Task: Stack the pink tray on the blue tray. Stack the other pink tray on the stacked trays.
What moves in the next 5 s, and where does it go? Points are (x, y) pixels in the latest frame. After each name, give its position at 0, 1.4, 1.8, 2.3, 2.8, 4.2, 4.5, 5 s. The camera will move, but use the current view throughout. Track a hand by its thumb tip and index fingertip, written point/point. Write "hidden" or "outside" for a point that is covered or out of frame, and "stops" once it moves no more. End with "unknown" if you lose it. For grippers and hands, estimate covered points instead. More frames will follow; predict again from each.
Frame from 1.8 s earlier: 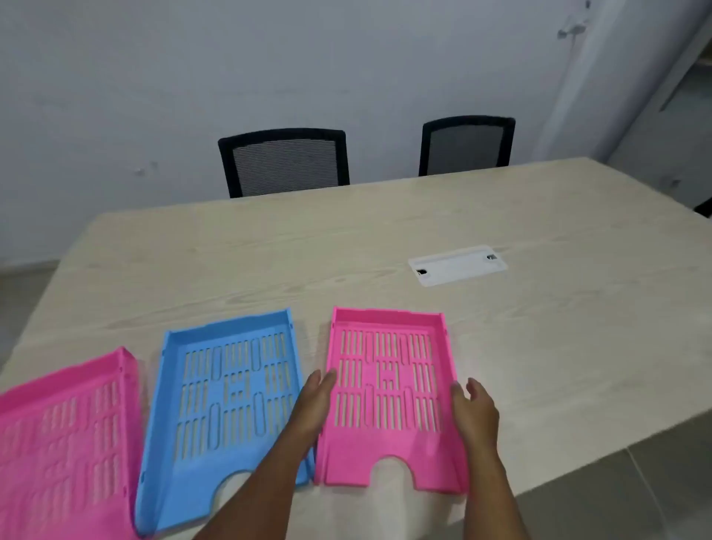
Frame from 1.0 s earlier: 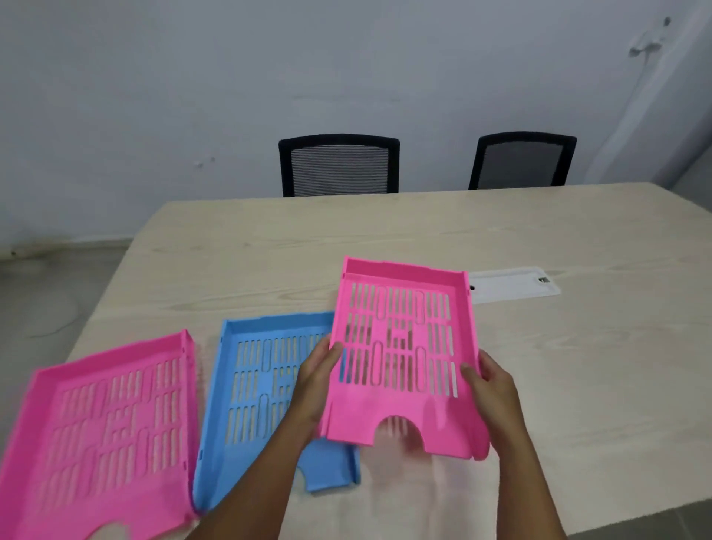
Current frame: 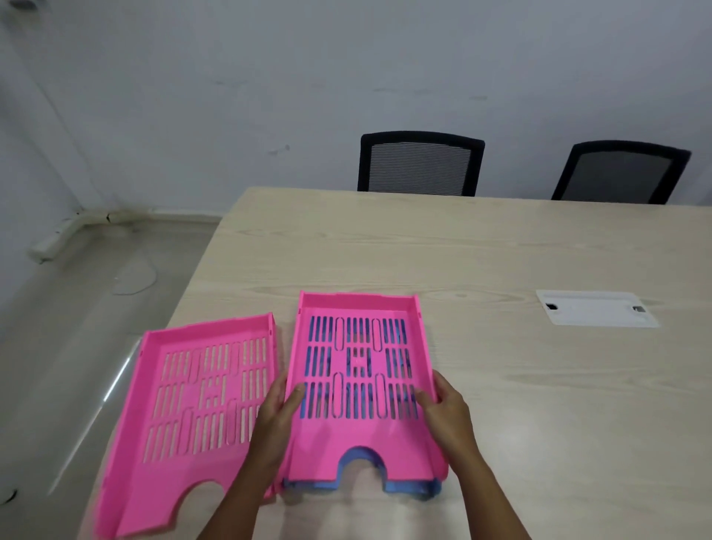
pink slotted plastic tray: (205, 405) (205, 405) (213, 403) (212, 400) (246, 329) (370, 362) (368, 362) (362, 369)
left hand: (305, 382)/(289, 362) (229, 389)/(232, 371) (123, 418)/(121, 399) (111, 430)/(117, 417) (133, 357)/(144, 336) (311, 355)/(298, 339) (305, 355)/(302, 352) (297, 375)/(297, 372)
right hand: (420, 390)/(413, 372) (335, 364)/(329, 351) (236, 386)/(257, 359) (238, 401)/(254, 373) (312, 343)/(312, 310) (435, 361)/(431, 351) (440, 361)/(416, 370) (438, 365)/(412, 378)

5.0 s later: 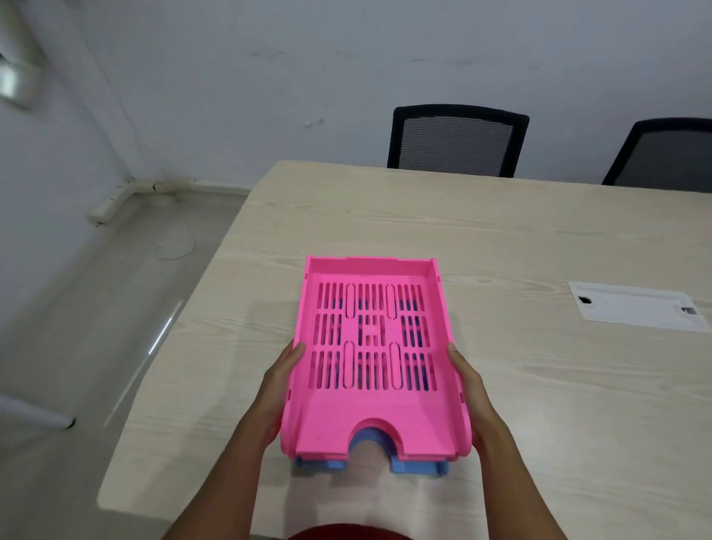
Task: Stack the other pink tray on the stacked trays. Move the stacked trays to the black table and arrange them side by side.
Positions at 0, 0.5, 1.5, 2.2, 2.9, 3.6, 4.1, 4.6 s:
pink slotted plastic tray: (373, 356) (277, 381) outside outside outside outside stops
blue slotted plastic tray: (373, 371) (284, 395) outside outside outside outside stops
pink slotted plastic tray: (373, 345) (273, 370) outside outside outside outside outside outside
left hand: (304, 342)/(308, 341) (196, 412)/(213, 404) outside outside outside outside outside outside
right hand: (445, 347)/(420, 357) (334, 349)/(325, 361) outside outside outside outside outside outside

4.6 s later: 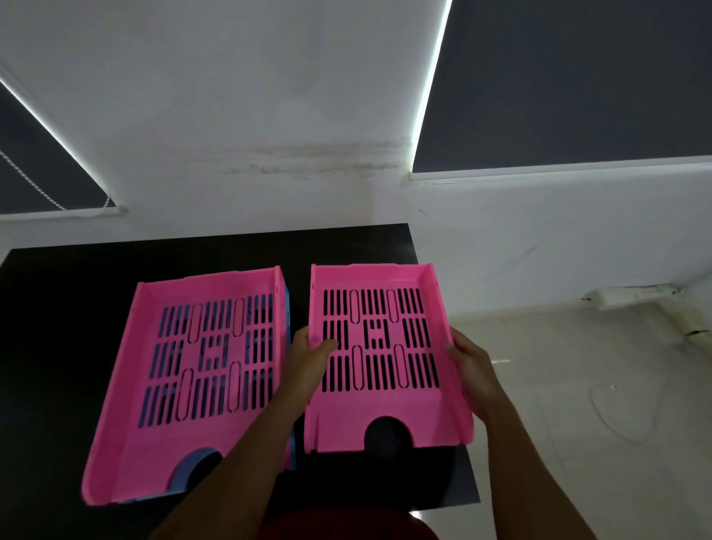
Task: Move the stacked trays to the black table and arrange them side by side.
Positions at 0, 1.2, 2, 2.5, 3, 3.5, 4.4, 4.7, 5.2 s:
pink slotted plastic tray: (208, 367) (208, 367) (83, 368) outside (10, 394) outside (52, 392) stops
pink slotted plastic tray: (378, 346) (371, 346) (371, 346) (371, 346) (371, 346) (371, 346) (364, 350) stops
left hand: (337, 338)/(323, 327) (192, 336)/(194, 314) outside/(5, 356) outside outside (38, 386)/(33, 360) (133, 403)/(125, 374) stops
right hand: (448, 346)/(433, 328) (283, 338)/(295, 318) (146, 350)/(150, 329) (38, 375)/(46, 357) (61, 378)/(68, 360) (145, 350)/(160, 332) (274, 379)/(280, 368) (280, 379)/(279, 385) (277, 382)/(283, 392)

